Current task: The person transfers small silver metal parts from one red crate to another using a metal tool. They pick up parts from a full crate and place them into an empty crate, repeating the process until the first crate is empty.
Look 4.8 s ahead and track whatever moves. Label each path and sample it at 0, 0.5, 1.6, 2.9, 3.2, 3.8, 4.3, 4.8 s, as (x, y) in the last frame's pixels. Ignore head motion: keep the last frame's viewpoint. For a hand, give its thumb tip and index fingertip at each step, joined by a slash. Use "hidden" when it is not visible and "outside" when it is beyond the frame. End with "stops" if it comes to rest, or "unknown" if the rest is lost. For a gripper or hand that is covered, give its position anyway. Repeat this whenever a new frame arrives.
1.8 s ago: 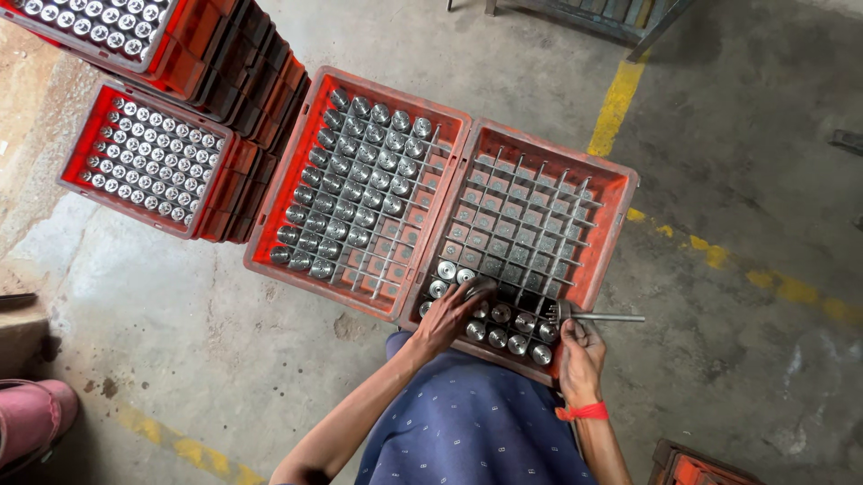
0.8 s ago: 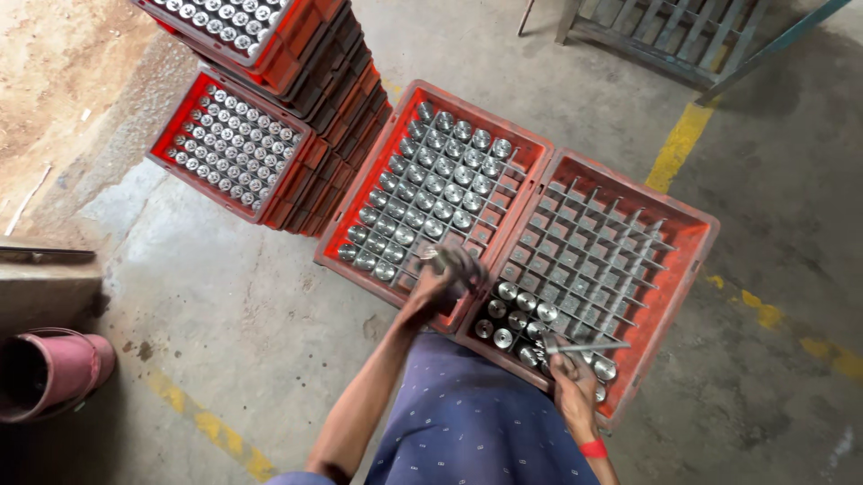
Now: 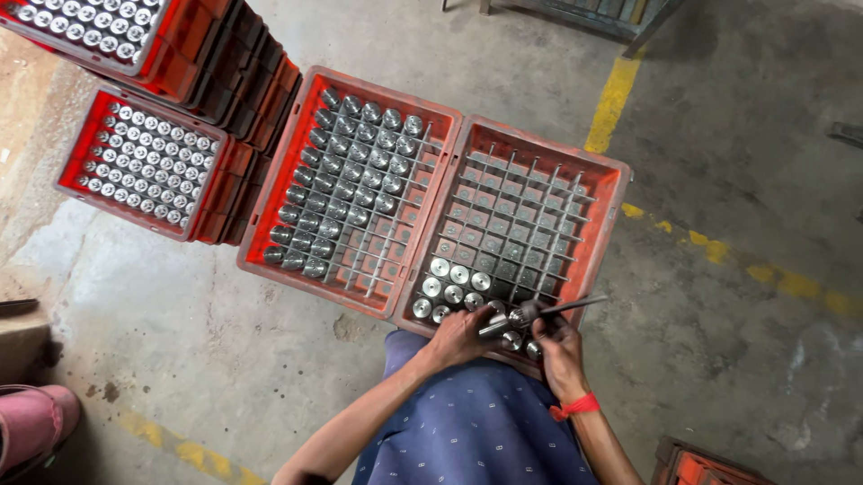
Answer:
metal tool with toothed head and long rod: (550, 310) (579, 328) (531, 302) (562, 328) (544, 325) (525, 297) (591, 307) (598, 329)
small silver cylindrical part: (494, 326) (503, 288) stops
small silver cylindrical part: (357, 217) (357, 217) (472, 313) (528, 297) stops
small silver cylindrical part: (384, 203) (384, 203) (384, 203) (384, 203) (382, 206) (479, 310) (514, 315) (553, 305)
left hand: (502, 343)/(496, 314) (457, 296)/(466, 282) (478, 329)/(478, 305) (398, 211)/(383, 188) (399, 217)/(382, 197) (481, 323)/(479, 304) (513, 332)/(519, 301) (471, 283)/(481, 268)
right hand: (535, 326)/(537, 305) (562, 340)/(565, 325) (505, 320)/(512, 298) (543, 337)/(547, 321) (524, 336)/(530, 316) (502, 312)/(507, 290) (569, 319)/(574, 299) (577, 336)/(581, 321)

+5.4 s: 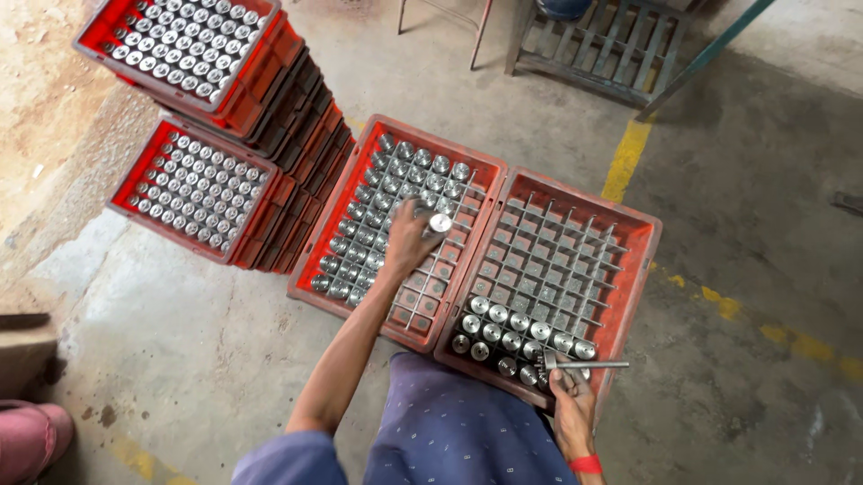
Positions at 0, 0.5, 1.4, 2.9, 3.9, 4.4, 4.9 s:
metal tool with toothed head and long rod: (572, 364) (554, 338) (580, 351) (543, 351) (569, 358) (556, 360) (555, 352)
small silver cylindrical part: (440, 222) (499, 336) (481, 291) stops
small silver cylindrical part: (410, 235) (410, 235) (410, 235) (509, 364) (505, 296) stops
small silver cylindrical part: (375, 260) (375, 260) (375, 260) (375, 260) (374, 264) (378, 271) (517, 361)
left hand: (447, 234)/(437, 210) (501, 347)/(497, 325) (477, 311)/(488, 287) (513, 380)/(514, 355) (383, 277)/(369, 259) (404, 282)/(391, 264) (516, 378)/(520, 355)
right hand: (552, 373)/(558, 355) (533, 354)/(540, 330) (562, 363)/(566, 342) (523, 371)/(526, 344) (551, 366)/(554, 348) (536, 372)/(537, 352) (531, 371)/(538, 344)

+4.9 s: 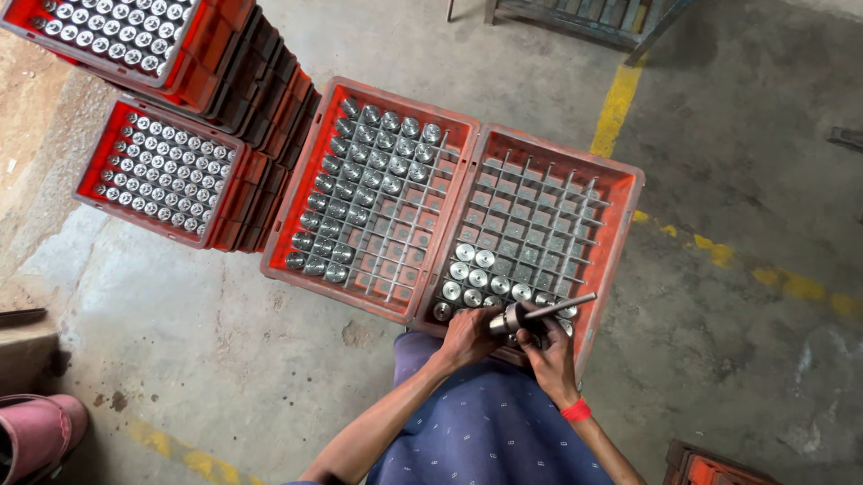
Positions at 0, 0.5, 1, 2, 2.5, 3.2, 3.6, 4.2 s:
metal tool with toothed head and long rod: (539, 311) (602, 310) (573, 325) (548, 306) (574, 317) (585, 331) (548, 311) (525, 297)
small silver cylindrical part: (500, 323) (503, 274) (506, 266) stops
small silver cylindrical part: (343, 253) (343, 253) (398, 275) (503, 317) (515, 330) (531, 275) stops
small silver cylindrical part: (336, 273) (336, 273) (336, 273) (336, 273) (336, 273) (336, 273) (341, 273) (450, 287)
left hand: (503, 339)/(507, 316) (493, 295)/(505, 267) (379, 272)/(378, 251) (504, 333)/(499, 313) (526, 350)/(522, 321) (410, 276)/(415, 262) (348, 279)/(341, 275) (459, 299)/(458, 279)
right hand: (516, 331)/(523, 304) (579, 321)/(585, 301) (554, 333)/(557, 315) (526, 322)/(531, 300) (561, 335)/(564, 311) (567, 342)/(569, 327) (532, 324)/(533, 306) (509, 316)/(512, 294)

